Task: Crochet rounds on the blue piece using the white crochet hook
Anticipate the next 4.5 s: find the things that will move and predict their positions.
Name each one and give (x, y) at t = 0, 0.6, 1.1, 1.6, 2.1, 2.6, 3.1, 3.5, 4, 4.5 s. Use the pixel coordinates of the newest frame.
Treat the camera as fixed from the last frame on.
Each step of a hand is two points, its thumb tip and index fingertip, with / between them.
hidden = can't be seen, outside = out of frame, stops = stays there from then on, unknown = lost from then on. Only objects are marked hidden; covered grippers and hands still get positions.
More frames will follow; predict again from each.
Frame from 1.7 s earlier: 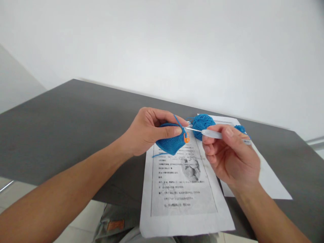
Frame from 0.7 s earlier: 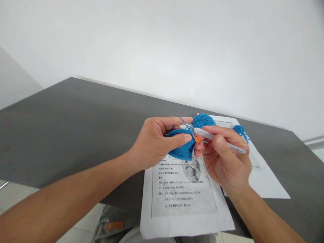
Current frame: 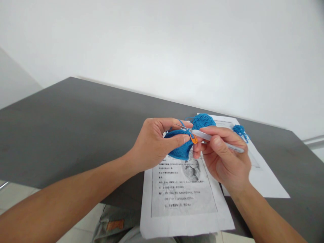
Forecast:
white crochet hook: (212, 138) (212, 139) (216, 140) (222, 143) (226, 145) (226, 147) (224, 149) (217, 152) (212, 155) (211, 151)
blue crocheted piece with orange stitch marker: (179, 145) (178, 145) (178, 146) (178, 147) (175, 145) (175, 145) (174, 143) (173, 140) (172, 138) (178, 143)
left hand: (195, 138)/(194, 130) (196, 141)/(193, 119) (192, 139)/(191, 118) (189, 139)/(192, 122) (186, 138)/(190, 120) (182, 135)/(190, 125) (180, 133)/(191, 121) (177, 131)/(187, 127) (178, 129)/(184, 113) (193, 133)/(190, 113)
right hand: (214, 138)/(205, 130) (214, 138)/(205, 130) (216, 141)/(210, 131) (222, 143)/(214, 135) (224, 145)/(217, 136) (216, 146)/(212, 138) (210, 145)/(209, 135) (201, 146)/(195, 139) (195, 147)/(193, 136) (195, 149)/(201, 136)

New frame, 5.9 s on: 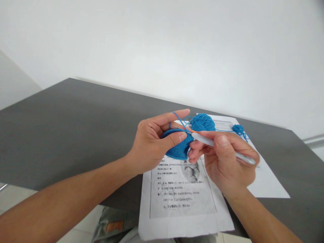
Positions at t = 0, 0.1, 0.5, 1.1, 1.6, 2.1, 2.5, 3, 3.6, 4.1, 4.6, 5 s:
white crochet hook: (215, 144) (216, 145) (206, 151) (190, 151) (193, 151) (195, 152) (198, 156) (226, 155) (214, 137) (205, 142) (191, 158) (205, 153)
blue crocheted piece with orange stitch marker: (177, 144) (178, 145) (176, 141) (170, 141) (170, 139) (168, 135) (166, 135) (168, 142) (171, 140) (174, 138) (170, 141) (168, 140)
left hand: (194, 142)/(190, 112) (195, 145)/(192, 113) (193, 134)/(184, 114) (187, 128)/(184, 111) (188, 128)/(182, 108) (183, 125)/(178, 109) (179, 129)/(179, 112) (185, 138)/(188, 130) (187, 132)/(187, 114) (186, 125)/(185, 115) (190, 128)/(186, 110) (183, 130)/(185, 110)
right hand: (216, 136)/(203, 134) (217, 136)/(202, 135) (193, 146)/(190, 138) (184, 155)/(185, 138) (192, 155)/(188, 142) (195, 155)/(180, 145) (198, 161)/(182, 151) (209, 152)/(207, 143) (214, 127)/(203, 129) (204, 133)/(194, 129) (181, 155)/(184, 135) (192, 156)/(195, 141)

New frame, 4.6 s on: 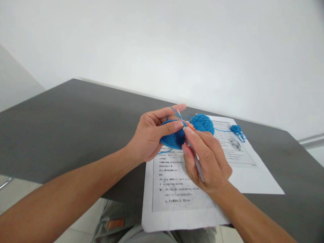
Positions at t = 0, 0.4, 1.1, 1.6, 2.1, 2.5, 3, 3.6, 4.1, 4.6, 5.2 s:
white crochet hook: (191, 148) (203, 144) (210, 152) (207, 150) (216, 148) (210, 152) (213, 152) (213, 136) (204, 134) stops
blue crocheted piece with orange stitch marker: (173, 135) (171, 134) (167, 133) (163, 133) (163, 135) (162, 135) (162, 136) (168, 136) (178, 137) stops
left hand: (191, 123)/(187, 107) (185, 125)/(186, 108) (184, 126)/(186, 114) (181, 130)/(183, 120) (180, 134)/(182, 127) (178, 133)/(179, 127) (178, 137)/(179, 131) (185, 132)/(181, 128) (192, 138)/(184, 131) (193, 135)/(190, 121) (193, 136)/(191, 122)
right hand: (182, 147)/(186, 127) (193, 149)/(195, 133) (196, 150)/(194, 136) (197, 151)/(191, 141) (202, 148)/(200, 137) (197, 150)/(190, 143) (200, 152)/(195, 145) (217, 130)/(207, 130) (206, 132)/(201, 126) stops

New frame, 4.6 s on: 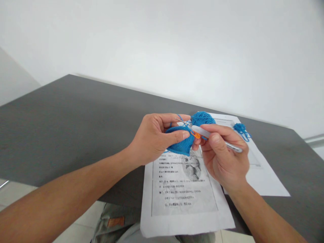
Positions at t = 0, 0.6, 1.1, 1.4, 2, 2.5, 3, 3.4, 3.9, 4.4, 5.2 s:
white crochet hook: (210, 135) (212, 135) (217, 138) (220, 139) (230, 142) (229, 143) (224, 148) (209, 150) (201, 150) (214, 147) (201, 146)
blue crocheted piece with orange stitch marker: (180, 141) (180, 142) (179, 143) (179, 145) (179, 146) (177, 144) (174, 140) (172, 135) (176, 140) (180, 142) (176, 140)
left hand: (197, 138)/(193, 121) (197, 139)/(194, 122) (195, 135)/(194, 120) (194, 139)/(194, 118) (192, 138)/(193, 129) (189, 135)/(192, 122) (181, 130)/(186, 132) (176, 125)/(185, 122) (181, 132)/(192, 124) (197, 142)/(196, 111) (196, 128)/(193, 107)
right hand: (211, 136)/(205, 128) (215, 136)/(206, 127) (215, 137)/(209, 129) (218, 139)/(213, 132) (224, 142)/(220, 134) (219, 141)/(219, 135) (210, 147)/(207, 140) (198, 143)/(193, 140) (190, 142)/(186, 139) (202, 144)/(205, 134) (190, 152)/(188, 142)

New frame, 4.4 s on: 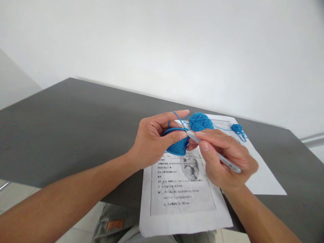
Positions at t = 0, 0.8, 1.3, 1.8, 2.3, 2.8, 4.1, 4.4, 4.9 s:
white crochet hook: (207, 146) (195, 145) (197, 147) (196, 151) (217, 152) (208, 133) (193, 149) (201, 147) (206, 148)
blue crocheted piece with orange stitch marker: (176, 142) (173, 141) (171, 134) (168, 133) (166, 139) (171, 138) (170, 141) (168, 137) (164, 137)
left hand: (192, 142)/(191, 114) (190, 129)/(188, 109) (185, 126)/(182, 108) (179, 128)/(180, 113) (176, 134)/(178, 137) (181, 132)/(181, 132) (186, 127)/(188, 111) (185, 129)/(185, 113) (181, 129)/(182, 119)
right hand: (197, 144)/(198, 134) (186, 152)/(183, 142) (193, 150)/(187, 139) (196, 155)/(181, 146) (203, 148)/(200, 142) (209, 125)/(200, 129) (183, 152)/(183, 137) (190, 151)/(193, 137) (195, 151)/(197, 139)

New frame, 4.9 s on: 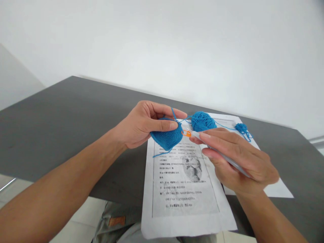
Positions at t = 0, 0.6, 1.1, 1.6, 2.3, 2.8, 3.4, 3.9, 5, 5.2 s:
white crochet hook: (212, 146) (214, 150) (221, 149) (218, 153) (223, 138) (208, 132) (209, 132) (213, 134) (224, 139) (223, 140)
blue crocheted piece with orange stitch marker: (167, 134) (164, 135) (164, 137) (162, 137) (166, 139) (178, 138) (180, 140) (180, 142) (176, 138) (175, 137)
left hand: (184, 126)/(185, 116) (178, 130)/(181, 125) (179, 132)/(181, 128) (176, 134)/(180, 130) (182, 136)/(186, 130) (197, 143)/(190, 132) (196, 145)/(193, 134) (195, 140)/(194, 121) (186, 135)/(185, 135) (184, 134)/(184, 132)
right hand: (198, 150)/(202, 136) (201, 155)/(199, 142) (206, 149)/(208, 135) (204, 156)/(199, 143) (229, 137)/(214, 131) (213, 129)/(202, 124) (215, 128)/(204, 124) (215, 131)/(206, 126) (216, 137)/(215, 130) (212, 138)/(212, 130)

